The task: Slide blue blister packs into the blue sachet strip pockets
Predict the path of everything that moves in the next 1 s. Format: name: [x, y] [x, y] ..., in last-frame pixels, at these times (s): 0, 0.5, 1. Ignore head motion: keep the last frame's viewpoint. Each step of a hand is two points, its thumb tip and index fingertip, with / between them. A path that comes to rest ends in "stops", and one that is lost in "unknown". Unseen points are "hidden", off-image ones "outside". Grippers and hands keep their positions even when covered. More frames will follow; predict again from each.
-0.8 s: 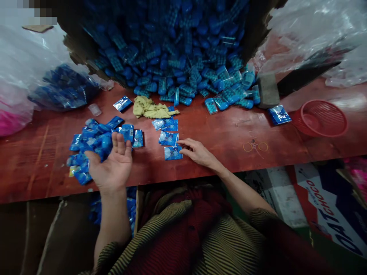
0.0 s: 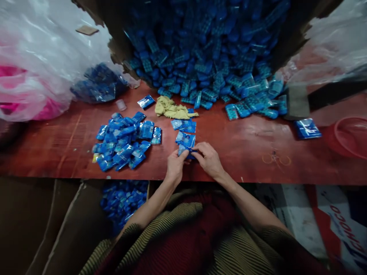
left hand: [190, 150]/[188, 151] [184, 154]/[180, 156] [189, 153]/[185, 155]

